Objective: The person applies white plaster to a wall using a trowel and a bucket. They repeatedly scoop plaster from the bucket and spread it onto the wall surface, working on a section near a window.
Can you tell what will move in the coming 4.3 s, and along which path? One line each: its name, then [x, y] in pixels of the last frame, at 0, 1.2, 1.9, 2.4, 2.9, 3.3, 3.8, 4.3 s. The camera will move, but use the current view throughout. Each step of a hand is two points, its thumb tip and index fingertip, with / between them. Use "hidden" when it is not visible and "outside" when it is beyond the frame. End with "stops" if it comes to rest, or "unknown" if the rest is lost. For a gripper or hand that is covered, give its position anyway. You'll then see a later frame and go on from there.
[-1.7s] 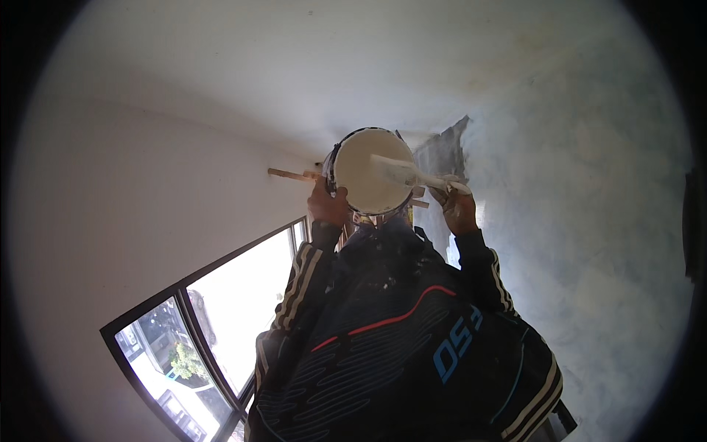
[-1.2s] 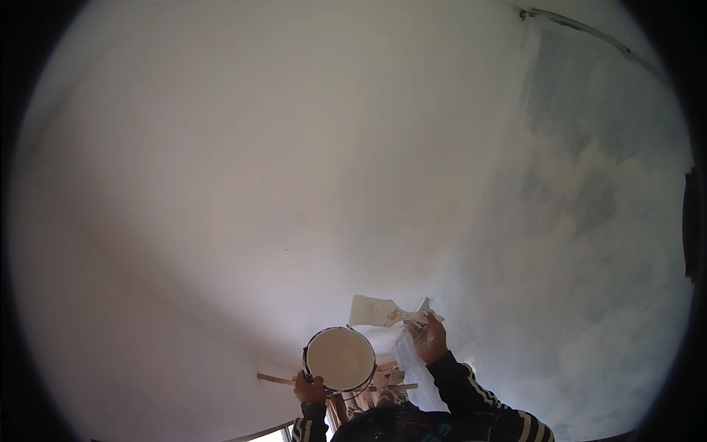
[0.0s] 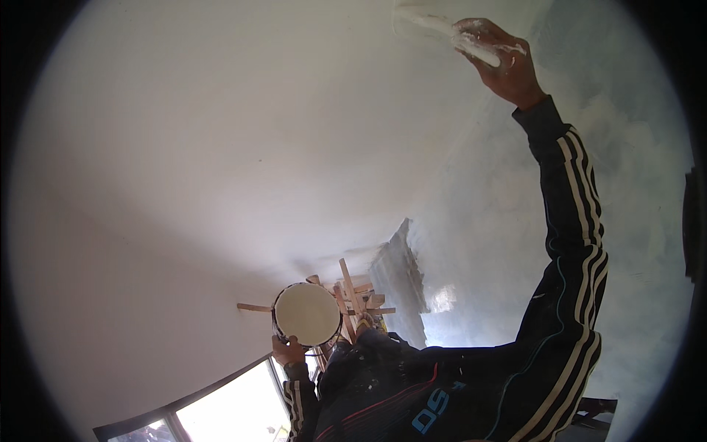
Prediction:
purple paint bucket: [307, 316] [286, 353] [302, 336] [295, 335] [286, 337] [287, 340] [291, 342] [292, 343]
white-coated paint brush: [444, 31] [407, 148] [417, 27] outside [385, 52] outside [414, 95] outside
left hand: [290, 341]/[281, 341] [279, 374]/[276, 379] [291, 358]/[286, 361] [285, 354]/[282, 352] [281, 356]/[277, 357] [291, 362]/[269, 357] [283, 362]/[269, 364] [287, 366]/[273, 368]
right hand: [465, 47]/[459, 35] [393, 130]/[383, 120] [435, 41]/[435, 21] outside [403, 83]/[393, 75] outside [431, 118]/[420, 107] outside

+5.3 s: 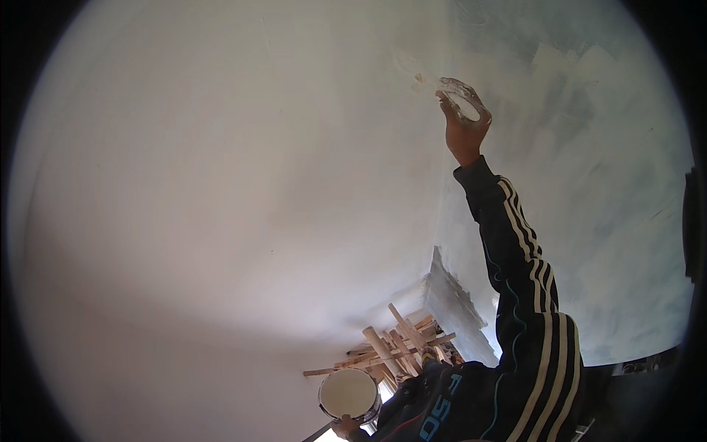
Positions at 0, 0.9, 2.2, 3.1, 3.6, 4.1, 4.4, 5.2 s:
purple paint bucket: [349, 396] [349, 403] [373, 365] [396, 330] [400, 332] [399, 317] [396, 321] [364, 367]
white-coated paint brush: [431, 84] [412, 219] [373, 367] [431, 323] [433, 323] [438, 258] [447, 216] [441, 227]
left hand: [352, 413]/[343, 418] [343, 423]/[335, 427] [361, 387]/[352, 389] [376, 352]/[368, 352] [379, 351]/[369, 347] [376, 334]/[370, 335] [376, 340]/[369, 343] [352, 384]/[346, 385]
right hand: [441, 101]/[442, 92] [437, 218]/[433, 214] [382, 377]/[380, 371] [445, 315]/[446, 314] [444, 318]/[445, 316] [468, 259]/[464, 257] [466, 233]/[462, 229] [447, 233]/[450, 226]

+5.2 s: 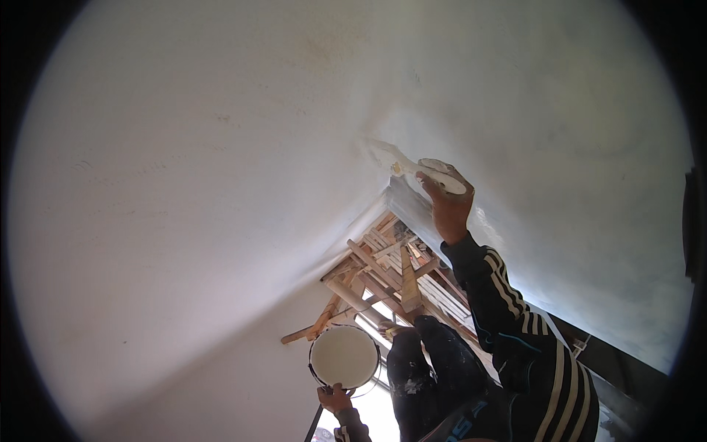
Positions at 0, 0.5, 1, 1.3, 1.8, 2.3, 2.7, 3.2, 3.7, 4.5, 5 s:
purple paint bucket: [345, 357] [353, 345] [354, 352] [354, 358] [353, 361] [354, 357] [353, 357] [352, 361] [353, 362] [356, 354] [359, 359]
white-coated paint brush: [407, 167] [392, 92] [386, 154] [423, 63] [406, 108] [387, 145] [460, 37] [395, 157] [387, 153] [368, 144] [407, 147]
left hand: [338, 383]/[332, 386] [348, 373]/[336, 372] [350, 380]/[342, 382] [351, 383]/[345, 386] [350, 388]/[341, 390] [349, 386]/[338, 384] [349, 385]/[341, 388] [349, 387]/[336, 384] [351, 389]/[342, 389] [354, 384]/[338, 382] [358, 387]/[346, 387]
right hand: [420, 177]/[423, 163] [418, 152]/[411, 149] [424, 181]/[407, 175] [458, 102]/[450, 101] [421, 146]/[413, 136] [419, 175]/[406, 172] [471, 88]/[472, 81] [408, 176]/[409, 168] [422, 164]/[420, 157] [409, 179]/[407, 167] [424, 189]/[429, 159]

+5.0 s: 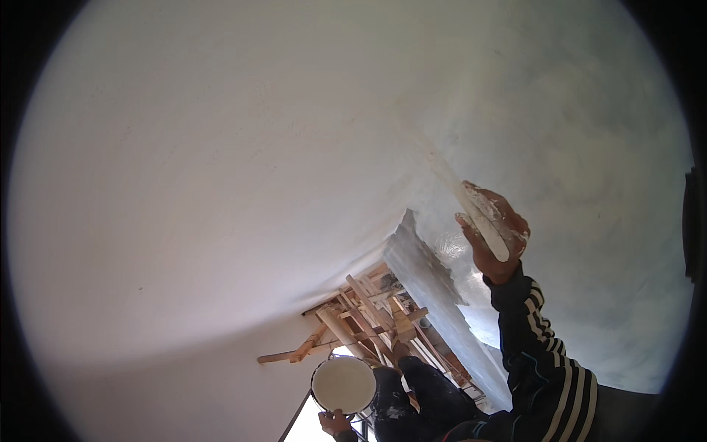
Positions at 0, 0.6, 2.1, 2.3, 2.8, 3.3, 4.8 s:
purple paint bucket: [344, 385] [343, 393] [349, 375] [349, 366] [357, 352] [359, 353] [370, 390]
white-coated paint brush: [453, 185] [410, 183] [360, 368] [367, 362] [370, 349] [369, 352] [411, 382]
left hand: [338, 412]/[325, 410] [343, 418]/[337, 421] [349, 390]/[343, 392] [351, 376]/[344, 376] [357, 362]/[349, 359] [358, 363]/[352, 363] [358, 413]/[349, 414]
right hand: [458, 216]/[466, 195] [422, 222]/[415, 213] [365, 370]/[366, 364] [369, 365]/[370, 359] [371, 356]/[369, 350] [371, 358]/[369, 354] [429, 377]/[428, 370]

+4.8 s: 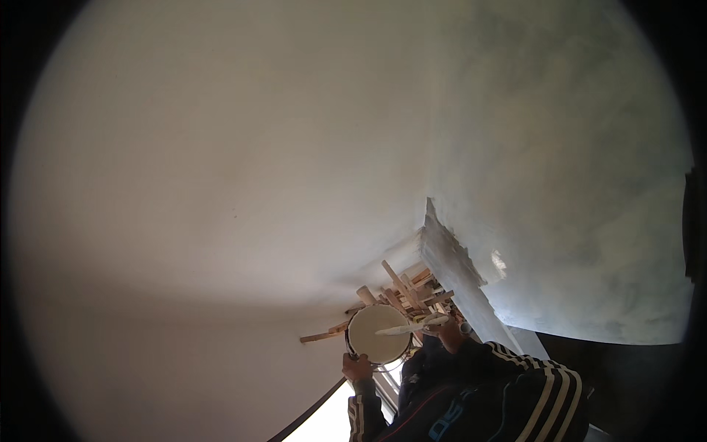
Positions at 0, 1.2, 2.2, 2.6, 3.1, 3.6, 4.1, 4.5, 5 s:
purple paint bucket: [379, 334] [398, 239] [327, 350] [334, 375] [338, 376] [335, 377] [339, 380] stops
white-coated paint brush: [412, 327] [416, 75] [404, 58] [420, 134] [412, 41] [430, 128] [433, 93] [432, 101] [430, 134]
left hand: [366, 353]/[359, 354] [373, 263]/[363, 268] [321, 373]/[315, 378] [325, 396]/[320, 399] [348, 403]/[331, 400] [344, 405]/[329, 401] [349, 407]/[335, 403] [348, 412]/[331, 407] [348, 414]/[333, 411]
right hand: [427, 324]/[428, 318] [448, 95]/[447, 92] [435, 79]/[432, 76] [439, 148]/[438, 148] [445, 64]/[444, 64] [444, 138]/[443, 137] [459, 110]/[457, 108] [450, 118]/[449, 116] [444, 145]/[444, 145]

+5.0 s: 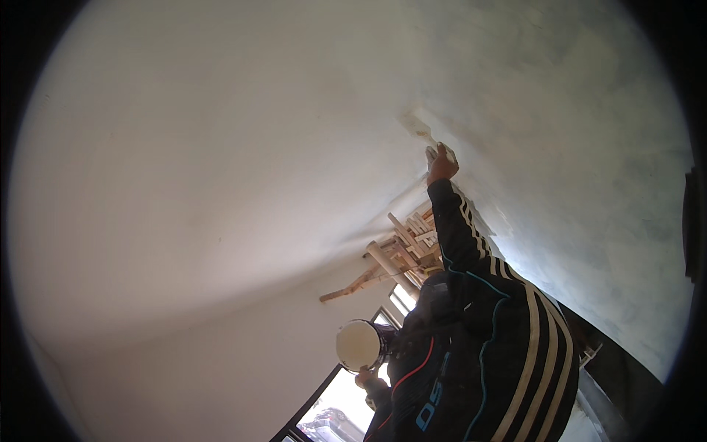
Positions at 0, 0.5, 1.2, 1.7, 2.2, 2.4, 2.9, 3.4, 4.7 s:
purple paint bucket: [363, 346] [364, 353] [366, 352] [362, 356] [364, 354] [366, 354] [369, 355] [372, 351] [384, 284]
white-coated paint brush: [424, 133] [403, 133] [404, 139] [410, 171] [411, 148] [412, 138] [412, 175] [392, 269] [392, 281]
left hand: [374, 370]/[362, 368] [374, 374]/[366, 373] [367, 370]/[368, 372] [364, 372]/[366, 373] [365, 371]/[366, 372] [366, 370]/[368, 372] [372, 371]/[371, 373] [374, 367]/[375, 369] [381, 294]/[379, 294]
right hand: [439, 145]/[438, 143] [426, 141]/[422, 137] [423, 156]/[422, 149] [417, 174]/[421, 172] [431, 158]/[430, 154] [439, 157]/[435, 150] [425, 181]/[428, 177] [407, 266]/[406, 265] [393, 283]/[392, 278]

